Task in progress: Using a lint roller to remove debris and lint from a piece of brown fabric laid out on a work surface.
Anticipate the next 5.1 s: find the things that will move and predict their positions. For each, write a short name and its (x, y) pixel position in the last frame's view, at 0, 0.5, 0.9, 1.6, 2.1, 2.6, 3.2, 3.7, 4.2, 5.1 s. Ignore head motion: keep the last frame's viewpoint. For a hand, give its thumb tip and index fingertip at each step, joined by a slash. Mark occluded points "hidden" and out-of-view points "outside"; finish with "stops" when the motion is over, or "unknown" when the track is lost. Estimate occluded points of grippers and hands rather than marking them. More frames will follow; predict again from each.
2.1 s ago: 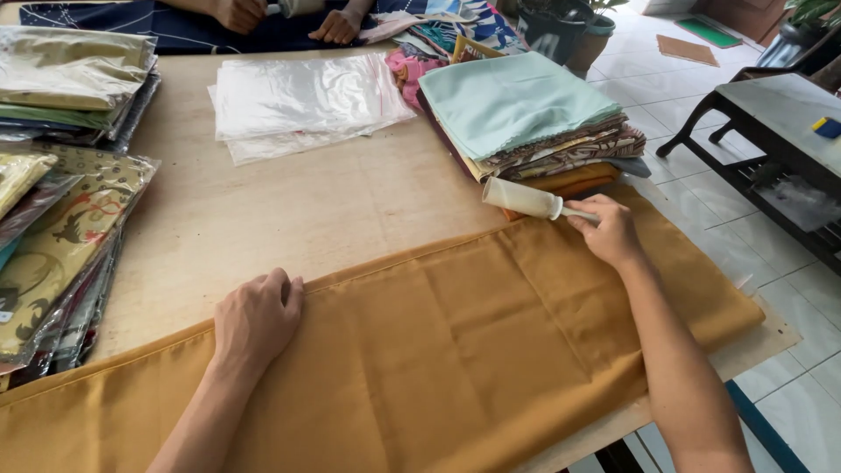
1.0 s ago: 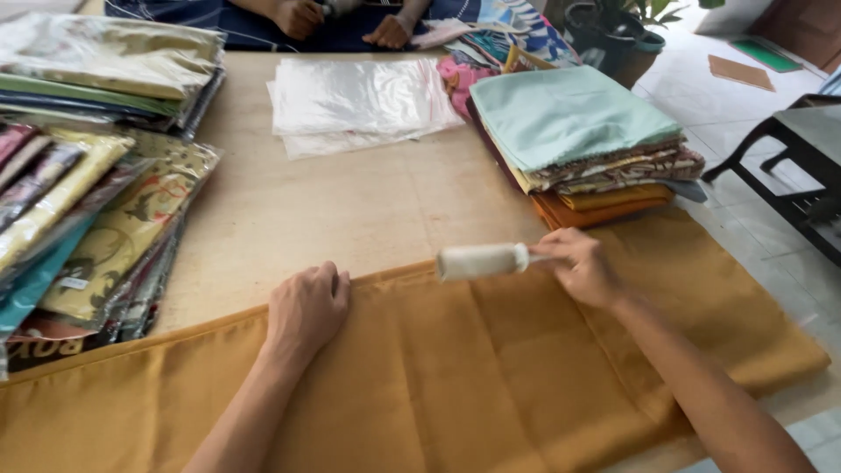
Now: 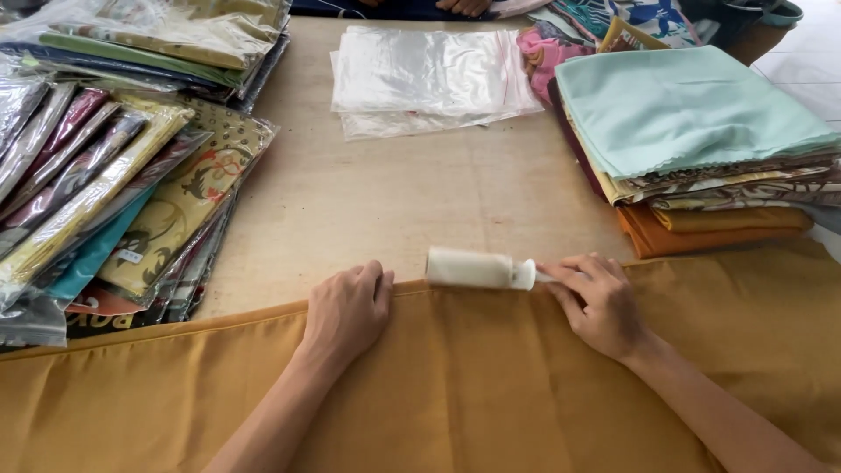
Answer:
white lint roller: (481, 269) (473, 324) (509, 315) (141, 402) outside outside outside outside outside hidden
left hand: (387, 276)/(372, 291) (419, 328)/(437, 278) (499, 406)/(506, 361) outside/(125, 471) outside outside outside outside outside unknown
right hand: (548, 285)/(538, 271) (525, 333)/(518, 314) (530, 402)/(519, 367) (518, 360)/(504, 319) (504, 366)/(489, 325) (509, 370)/(497, 330) (512, 374)/(501, 331) (513, 374)/(503, 332) stops

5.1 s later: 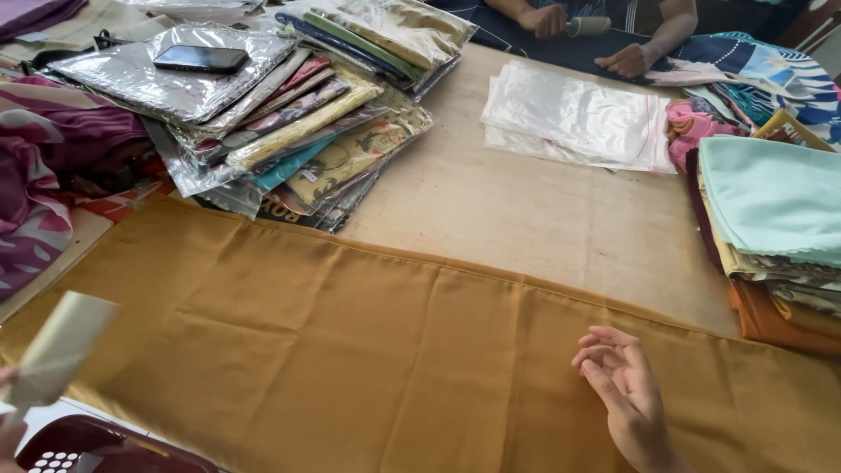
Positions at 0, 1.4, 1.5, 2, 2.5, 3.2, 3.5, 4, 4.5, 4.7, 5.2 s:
white lint roller: hidden (71, 378) (42, 375) (329, 429) (175, 377) (135, 335) (94, 306) (78, 290) (114, 251) (184, 251) (290, 317)
right hand: (591, 370)/(592, 331) (592, 365)/(594, 324) (592, 365)/(595, 324) (421, 421)/(409, 335) (528, 450)/(552, 370) (598, 451)/(629, 388) (597, 455)/(626, 392) (592, 463)/(617, 397) (585, 462)/(612, 400) (585, 462)/(612, 400) outside/(610, 411)

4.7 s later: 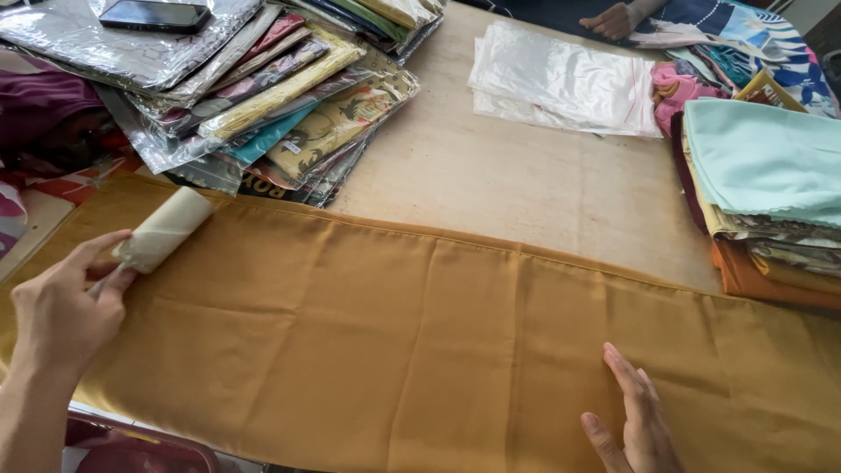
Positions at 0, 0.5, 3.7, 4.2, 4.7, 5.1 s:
white lint roller: (160, 233) (287, 298) hidden hidden outside outside
left hand: (113, 271)/(110, 227) (245, 341)/(245, 308) (498, 301)/(502, 278) (498, 304)/(498, 289) (502, 295)/(480, 306) (490, 297)/(459, 321)
right hand: (586, 421)/(611, 362) (596, 447)/(613, 372) unknown

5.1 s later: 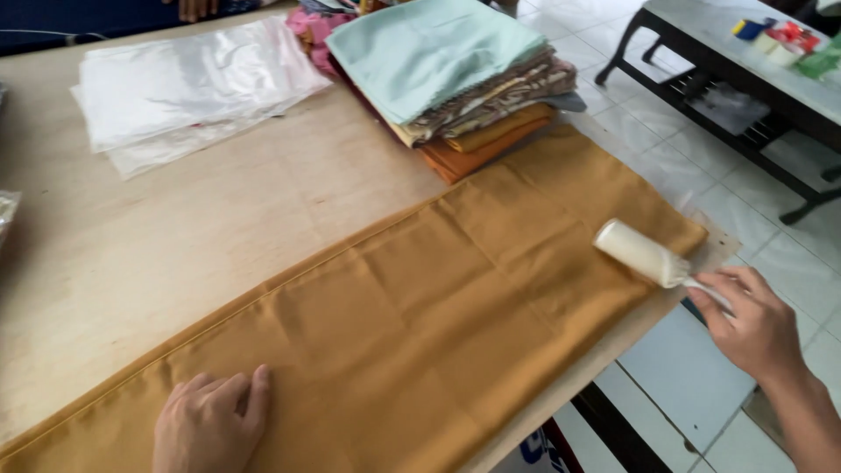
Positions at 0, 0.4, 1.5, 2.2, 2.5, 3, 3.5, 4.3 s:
white lint roller: (644, 256) (685, 204) (628, 172) (610, 143) (588, 143) (552, 185) (490, 228) (244, 355)
left hand: (258, 371)/(246, 422) (242, 379)/(238, 408) (255, 372)/(248, 422) (258, 371)/(248, 420) (258, 373)/(250, 420) (264, 368)/(251, 395) (226, 374)/(206, 335) (178, 398)/(164, 460)
right hand: (702, 290)/(707, 275) (720, 248)/(723, 236) (666, 207)/(670, 199) (642, 176)/(646, 168) (624, 172)/(628, 165) (589, 247)/(581, 233) (520, 276)/(519, 257) (303, 423)/(300, 401)

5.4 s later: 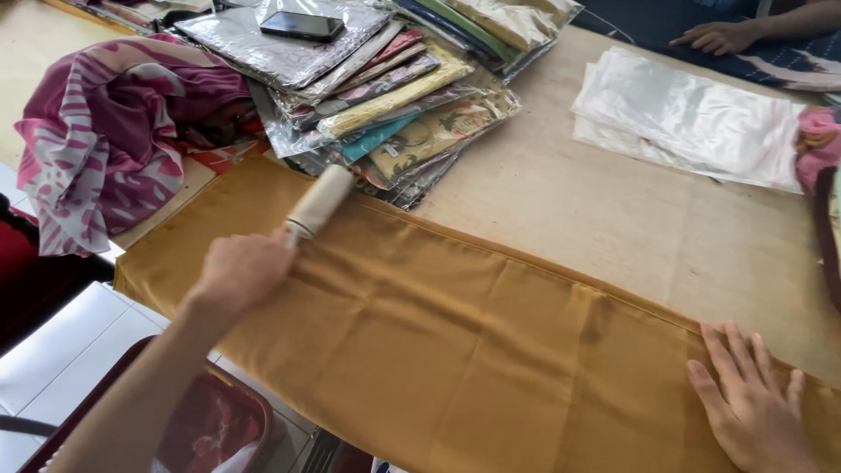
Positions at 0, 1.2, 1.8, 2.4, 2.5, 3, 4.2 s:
white lint roller: (317, 205) (339, 300) (174, 254) (114, 265) (142, 256) (474, 328) (415, 408)
left hand: (287, 252)/(271, 258) (297, 349)/(278, 352) (152, 313)/(132, 306) (120, 310)/(94, 341) (152, 309)/(125, 348) (476, 422)/(504, 390) (275, 231)/(267, 196)
right hand: (691, 372)/(712, 331) (685, 384)/(702, 329) (714, 365)/(717, 330) (702, 367)/(709, 325) (710, 372)/(719, 330) (486, 446)/(475, 403) (495, 450)/(478, 417)

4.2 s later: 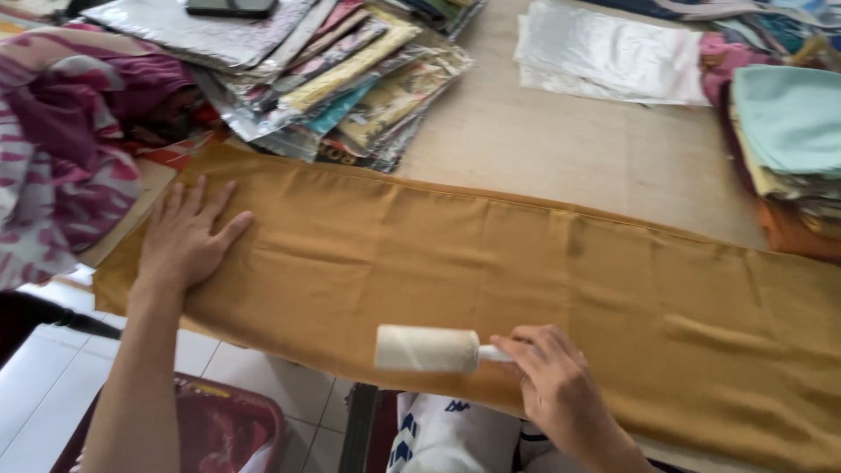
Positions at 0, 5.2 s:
white lint roller: (434, 349) outside
left hand: (247, 217)/(227, 184) (338, 187)/(331, 214)
right hand: (513, 368)/(494, 341) outside

